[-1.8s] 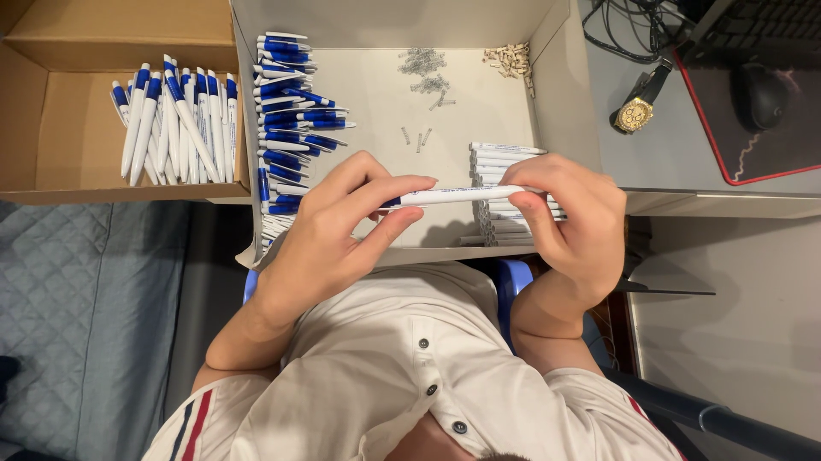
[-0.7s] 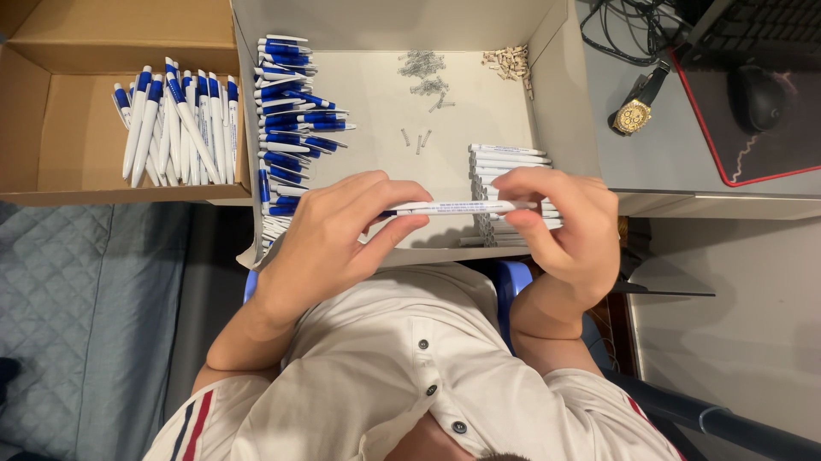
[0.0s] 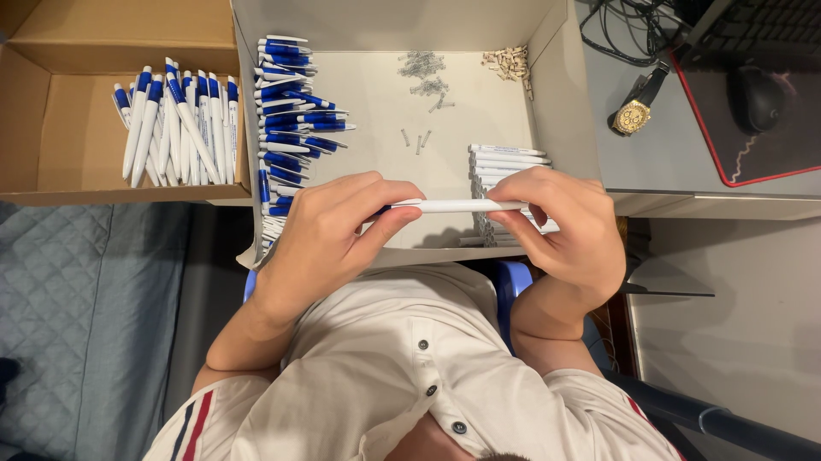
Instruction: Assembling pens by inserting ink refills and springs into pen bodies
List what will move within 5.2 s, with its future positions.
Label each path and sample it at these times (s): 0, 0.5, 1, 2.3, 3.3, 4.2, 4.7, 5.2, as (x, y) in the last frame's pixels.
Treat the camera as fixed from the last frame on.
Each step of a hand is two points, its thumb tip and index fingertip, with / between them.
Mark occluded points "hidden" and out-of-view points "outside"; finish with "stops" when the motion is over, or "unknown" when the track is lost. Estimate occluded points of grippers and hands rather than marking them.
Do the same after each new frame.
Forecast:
left hand: (415, 206)/(418, 204) (429, 222)/(428, 196) (425, 218)/(432, 200) (417, 211)/(419, 199) (419, 216)/(430, 188) (409, 209)/(432, 187) (405, 209)/(437, 191) (405, 206)/(434, 185)
right hand: (494, 205)/(499, 200) (497, 207)/(492, 204) (502, 206)/(501, 221) (500, 198)/(517, 197) (516, 189)/(527, 181) (516, 189)/(516, 203) (524, 191)/(531, 232) (532, 195)/(533, 235)

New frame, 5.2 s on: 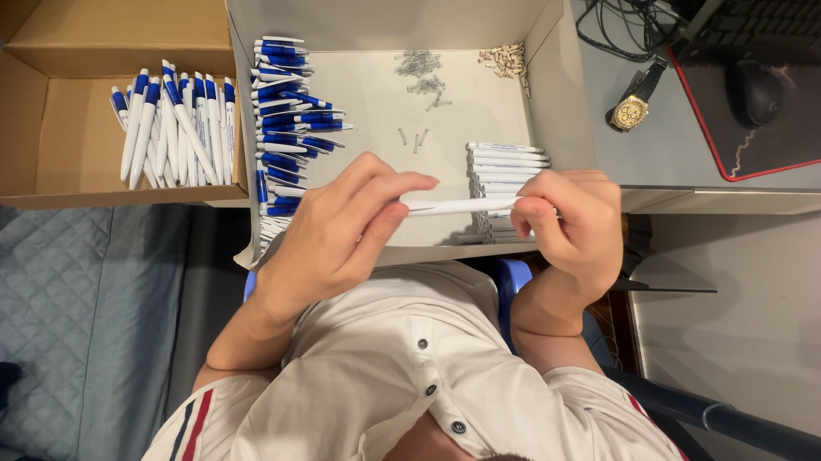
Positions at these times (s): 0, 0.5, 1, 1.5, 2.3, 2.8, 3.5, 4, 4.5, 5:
white pen with blue top: (454, 206) (455, 188) (453, 188) (446, 185) (446, 186) (410, 187) (66, 126) (131, 113) (131, 117) (131, 122)
left hand: (400, 203)/(429, 181) (396, 196)/(412, 178) (387, 188)/(401, 173) (386, 190)/(394, 173) (391, 192)/(400, 178) (351, 197)/(343, 179) outside/(30, 92) (125, 72)/(102, 47) (163, 52)/(142, 32) (458, 374)/(482, 402)
right hand: (528, 190)/(530, 231) (523, 181)/(524, 182) (510, 183)/(529, 182) (501, 188)/(513, 188) (502, 190)/(513, 190) (507, 198)/(514, 187) (427, 353)/(421, 334) (445, 362)/(443, 362) (446, 346)/(440, 353) (498, 226)/(483, 237)

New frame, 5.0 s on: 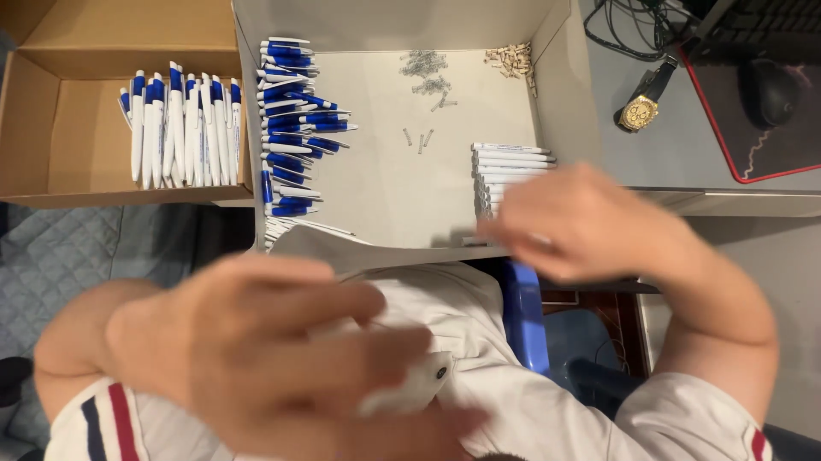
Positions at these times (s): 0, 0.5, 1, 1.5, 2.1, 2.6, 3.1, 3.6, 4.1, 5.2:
thin white ink refill: hidden (333, 231) (333, 231) (346, 237) (353, 240) (356, 241) (357, 239) (381, 172) (415, 206) (415, 204)
small metal spring: (421, 145) hidden hidden hidden hidden hidden hidden hidden (451, 206) (452, 207)
left hand: (455, 381)/(477, 411) (435, 443)/(487, 412) (443, 445)/(483, 439) (404, 210)/(402, 212) (347, 226)/(350, 221) (340, 224)/(344, 233) (342, 221)/(342, 231) (375, 177)/(372, 169) (406, 205)/(403, 202) (403, 201)/(403, 199)
right hand: (500, 230)/(484, 241) (443, 133)/(446, 131) (433, 140)/(403, 142) (433, 136)/(422, 140) (434, 124)/(430, 132) (454, 106)/(445, 115) (470, 96)/(457, 108) (454, 140)/(458, 145) (455, 210)/(447, 195) (455, 218)/(447, 201)

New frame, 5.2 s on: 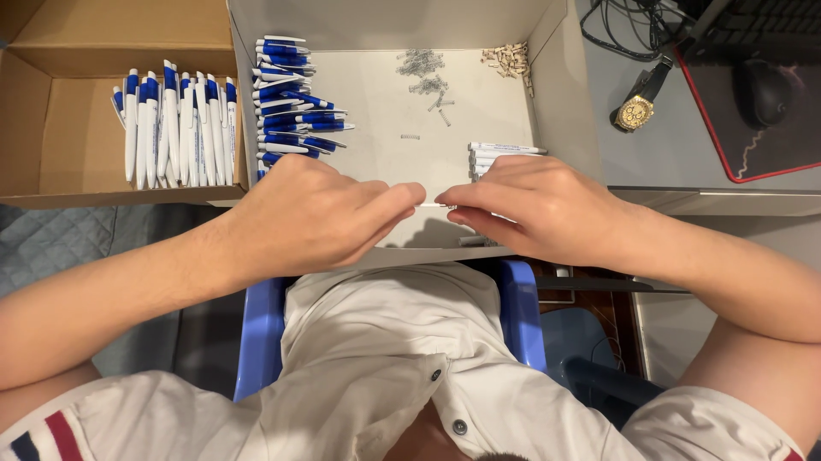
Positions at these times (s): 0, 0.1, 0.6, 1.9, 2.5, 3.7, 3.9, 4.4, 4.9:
thin white ink refill: (413, 205) (417, 209) (414, 205) hidden (395, 221) (388, 206) (385, 200) (392, 197) (397, 198)
small metal spring: (450, 207) (444, 212) (449, 207) hidden (421, 217) (410, 202) (406, 198) (413, 194) (419, 194)
white pen barrel: hidden hidden hidden hidden hidden (493, 146) (491, 145) (481, 105) (446, 192)
left hand: (401, 202)/(401, 199) (402, 203)/(405, 203) (401, 200)/(395, 200) (400, 200)/(420, 223) (400, 213)/(378, 217) (395, 202)/(363, 205) (388, 195)/(365, 197) (393, 191)/(375, 193) (393, 191)/(386, 190)
right hand: (453, 219)/(445, 201) (448, 221)/(440, 203) (453, 218)/(443, 201) (436, 237)/(447, 219) (472, 129)/(480, 125) (502, 141)/(498, 147) (502, 142)/(498, 145) (496, 117)/(481, 104) (457, 196)/(442, 182)

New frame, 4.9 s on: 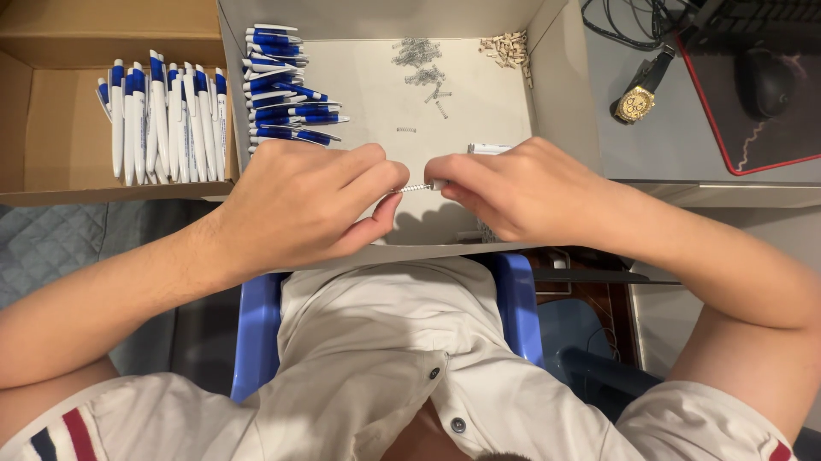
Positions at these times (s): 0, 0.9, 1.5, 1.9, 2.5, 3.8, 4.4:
white pen barrel: (443, 186) (441, 195) (433, 200) (424, 202) (414, 199) (400, 191) (401, 194)
left hand: (388, 185)/(381, 184) (395, 189)/(381, 192) (394, 182)/(409, 188) (413, 199)/(387, 202) (407, 193)/(376, 197) (369, 183)/(389, 198) (371, 189)/(394, 200)
right hand: (454, 189)/(439, 175) (450, 201)/(434, 184) (438, 207)/(447, 190) (436, 194)/(443, 184) (493, 77)/(502, 70) (524, 68)/(516, 64) (521, 73)/(514, 74)

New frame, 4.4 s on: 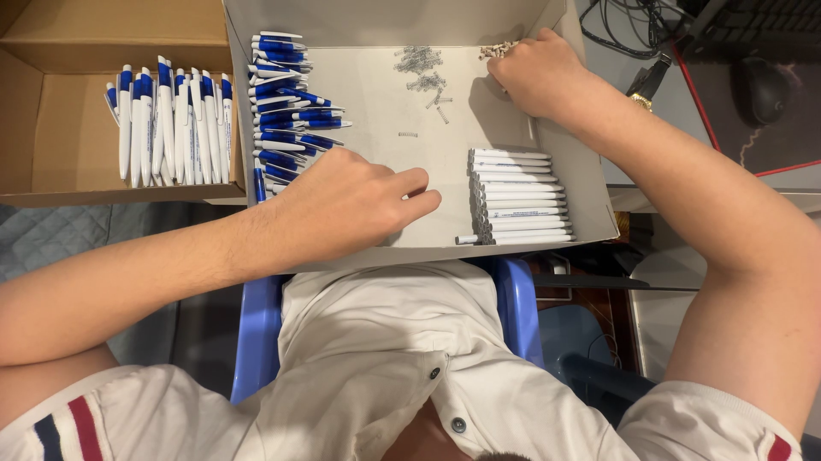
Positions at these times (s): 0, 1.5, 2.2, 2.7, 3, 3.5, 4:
white pen barrel: (405, 197) hidden (414, 206) (412, 207) (412, 207) (412, 205) (449, 224)
left hand: (375, 193)/(398, 203) (379, 192)/(394, 205) (423, 215)/(395, 208) (411, 213)/(403, 210) stops
right hand: (522, 81)/(515, 82) (516, 69)/(514, 65) (439, 199)/(453, 202) (433, 201)/(442, 213) (431, 201)/(439, 215) (436, 200)/(442, 213) (439, 199)/(440, 212)

